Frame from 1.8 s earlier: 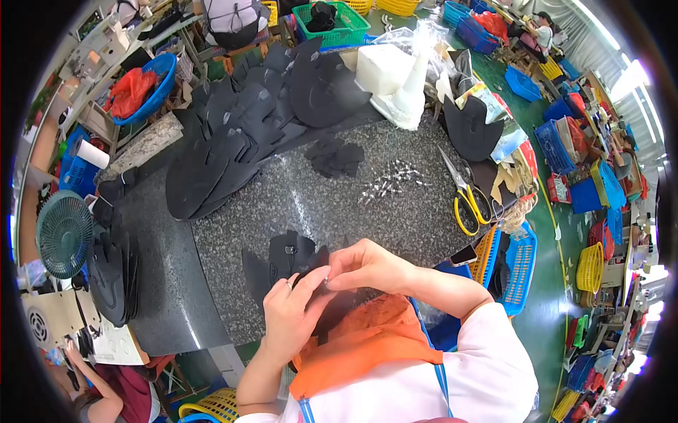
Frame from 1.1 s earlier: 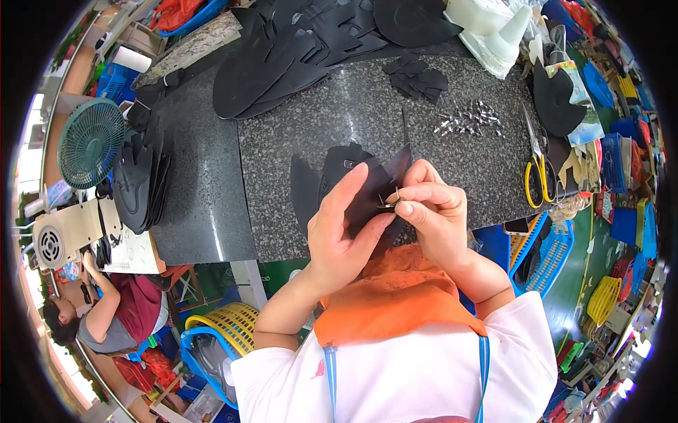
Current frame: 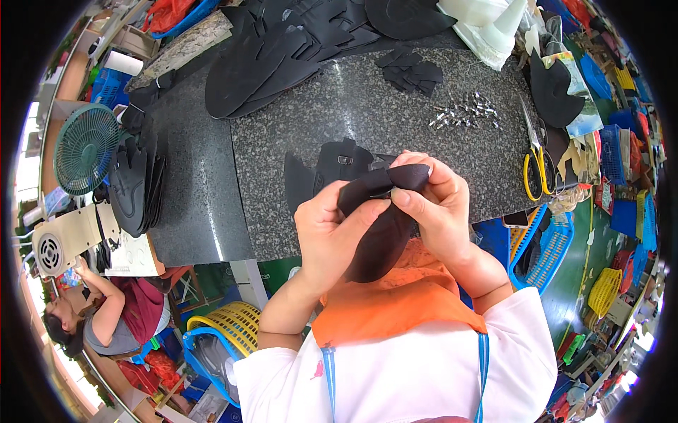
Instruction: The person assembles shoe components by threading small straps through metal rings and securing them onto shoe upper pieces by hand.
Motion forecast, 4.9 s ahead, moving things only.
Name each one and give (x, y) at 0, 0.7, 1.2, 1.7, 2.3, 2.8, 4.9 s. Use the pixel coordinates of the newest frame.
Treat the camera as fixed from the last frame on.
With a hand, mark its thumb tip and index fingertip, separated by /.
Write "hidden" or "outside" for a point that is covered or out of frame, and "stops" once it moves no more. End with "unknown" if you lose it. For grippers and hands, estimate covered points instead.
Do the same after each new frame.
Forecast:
black shoe upper: (378, 227) (357, 221) (292, 176) stops
black shoe upper: (252, 70) (252, 70) (254, 81) (233, 150) (356, 231) (377, 217) (372, 199)
small black strap: hidden hidden hidden (395, 74) (363, 178) (367, 162) hidden
small metal buckle: (386, 196) (357, 176) (339, 165) stops
left hand: (378, 207)/(365, 175) (352, 175)/(350, 169) (269, 63)/(239, 48) (210, 125)/(191, 116) (359, 201)/(359, 175) (366, 174)/(365, 160) (361, 195)/(357, 179)
right hand: (389, 202)/(397, 191) (365, 169)/(370, 161) (386, 63)/(384, 53) (394, 76)/(394, 72) (379, 185)/(374, 176) (380, 168)/(385, 161) (394, 192)/(401, 197)

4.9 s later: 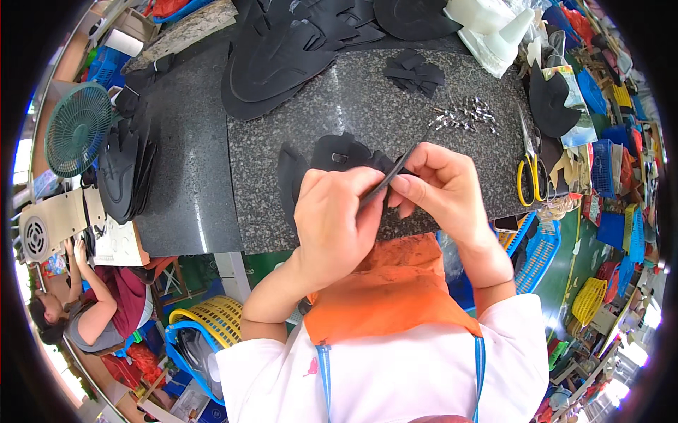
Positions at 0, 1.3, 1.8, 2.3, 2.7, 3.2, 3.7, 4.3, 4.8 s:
black shoe upper: (383, 188) (395, 229) (398, 225) (401, 229) (381, 215) (397, 236) (397, 237) (385, 220) (384, 210)
small black strap: hidden (380, 171) (375, 149) (375, 170) (367, 164) (392, 186) (394, 192) (374, 174) (362, 153)
left hand: (364, 187)/(363, 169) (368, 192)/(361, 158) (367, 191)/(361, 151) (365, 194)/(365, 155) (367, 197)/(366, 162) (385, 222)/(390, 192) (385, 226)/(393, 197) (372, 207)/(371, 167) (370, 203)/(374, 181)
right hand: (399, 186)/(404, 192) (405, 173)/(420, 160) (386, 203)/(382, 178) (389, 205)/(382, 176) (429, 157)/(418, 135) (397, 166)/(401, 164) (393, 171)/(398, 172) (447, 135)/(445, 123) (418, 165)/(415, 157)

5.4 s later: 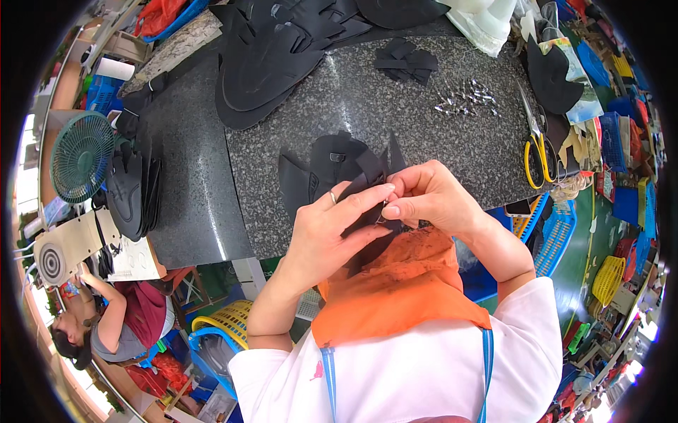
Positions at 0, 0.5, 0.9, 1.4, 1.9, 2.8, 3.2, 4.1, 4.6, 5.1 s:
black shoe upper: (371, 224) (380, 222) (379, 223) (382, 233) (384, 237) (377, 246) (381, 244) (373, 234) (343, 189) (343, 189)
black shoe upper: (264, 72) (264, 72) (264, 72) (264, 72) (264, 72) (264, 72) (264, 72) (264, 72) (267, 76) (265, 89)
small black strap: (368, 165) (355, 161) (364, 173) (369, 184) (373, 195) (382, 194) (385, 197) (367, 181) (337, 125) (337, 125)
small metal buckle: (383, 209) (378, 202) (378, 206) (380, 201) (377, 207) (387, 214) (389, 217) (374, 203) (341, 138) (341, 138)
left hand: (383, 225)/(389, 184) (373, 212)/(363, 179) (376, 225)/(351, 182) (372, 212)/(349, 168) (373, 212)/(375, 197) (386, 226)/(389, 207) (390, 228)/(395, 214) (378, 212)/(376, 200) (284, 54)/(251, 34) (252, 72)/(229, 63)
right hand: (382, 208)/(388, 213) (385, 210)/(387, 200) (386, 211)/(386, 201) (384, 203)/(391, 175) (383, 211)/(397, 193) (395, 195)/(401, 182) (390, 183)/(395, 175) (375, 187)/(393, 188) (389, 66)/(392, 58) (388, 65)/(385, 63)

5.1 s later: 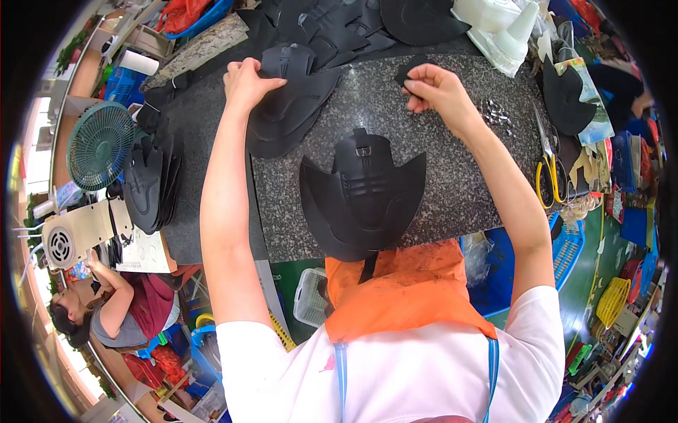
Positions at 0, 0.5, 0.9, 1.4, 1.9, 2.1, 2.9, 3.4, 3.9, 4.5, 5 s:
black shoe upper: (288, 97) (238, 104) (262, 116) (183, 146) (373, 234) (383, 229) (401, 234) (380, 232) (374, 239) (384, 211) (373, 240)
small black strap: (404, 77) (428, 102) (355, 142) (367, 158) (382, 177) (381, 173) (377, 159) (388, 171) (393, 201) (405, 206) (414, 210)
left hand: (276, 79)/(253, 68) (197, 103)/(192, 91) (225, 107)/(219, 102) (162, 168)/(144, 141) (377, 194)/(383, 183) (381, 194)/(385, 174) (366, 191)/(369, 159) (383, 199)/(385, 171) (378, 206)/(385, 181) (376, 203)/(382, 181) (372, 197)/(376, 171)
right hand: (409, 82)/(407, 80) (433, 102)/(431, 99) (367, 149)/(360, 145) (323, 121)/(317, 115) (396, 182)/(397, 171) (389, 177)/(400, 169) (397, 206)/(389, 185) (412, 185)/(410, 174) (421, 217)/(414, 200) (402, 215)/(408, 203) (428, 213)/(413, 189)

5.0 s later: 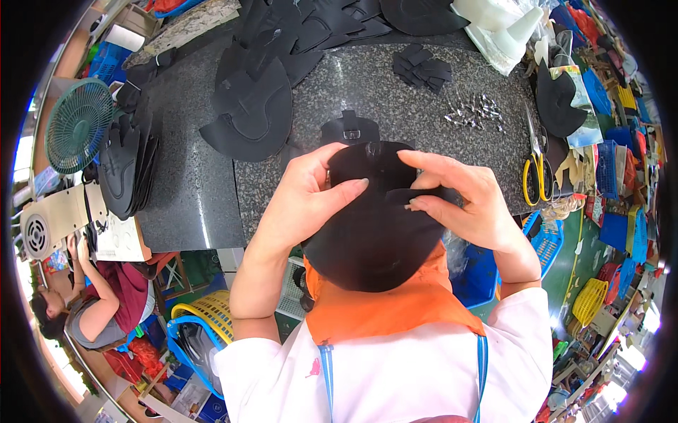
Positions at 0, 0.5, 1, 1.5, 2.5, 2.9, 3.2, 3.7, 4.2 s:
black shoe upper: (374, 224) (376, 229) (379, 213) (391, 223) (384, 228) (384, 232) (379, 231) (361, 191) (371, 203)
small black strap: (408, 197) (389, 177) (365, 168) (384, 161) (397, 169) (398, 173) (396, 178) (376, 141) hidden
left hand: (362, 181)/(367, 155) (379, 198)/(385, 172) (363, 185)/(360, 138) (374, 192)/(371, 153) (387, 211)/(395, 176) (386, 209)/(396, 176) (383, 208)/(391, 178) (349, 177)/(359, 147) (375, 198)/(378, 164)
right hand: (421, 201)/(408, 174) (404, 180)/(411, 171) (433, 144)/(430, 126) (407, 190)/(390, 166) (407, 156)/(411, 154) (402, 156)/(411, 170) (405, 159)/(408, 172) (452, 105)/(454, 103) (387, 188)/(382, 188)

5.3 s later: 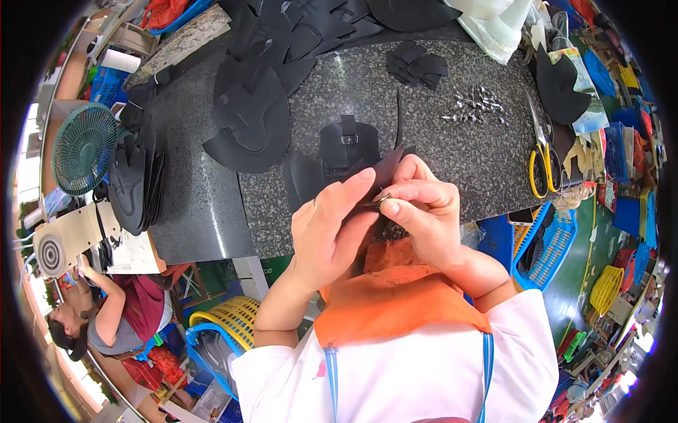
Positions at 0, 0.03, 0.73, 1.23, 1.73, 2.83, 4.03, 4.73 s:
black shoe upper: (376, 196) (376, 196) (377, 221) (366, 220) (292, 163) stops
black shoe upper: (250, 127) (250, 127) (250, 127) (250, 127) (257, 125) (364, 208) (396, 219) (404, 228)
small black strap: hidden hidden hidden hidden (420, 52) (359, 148) (356, 155) (375, 157)
small metal buckle: (382, 197) (381, 199) (381, 181) (364, 179) (331, 145) hidden hidden hidden
left hand: (373, 208)/(367, 171) (370, 207)/(369, 172) (369, 188)/(367, 164) (361, 183)/(365, 172) (251, 111)/(213, 108) (350, 153)/(355, 143) (356, 179)/(355, 148) (364, 183)/(365, 151)
right hand: (379, 208)/(380, 198) (378, 210)/(379, 199) (389, 185)/(394, 171) (374, 172)/(377, 171) (415, 58)/(415, 48) (375, 161)/(370, 151) (382, 191)/(371, 165) (390, 196)/(377, 170)

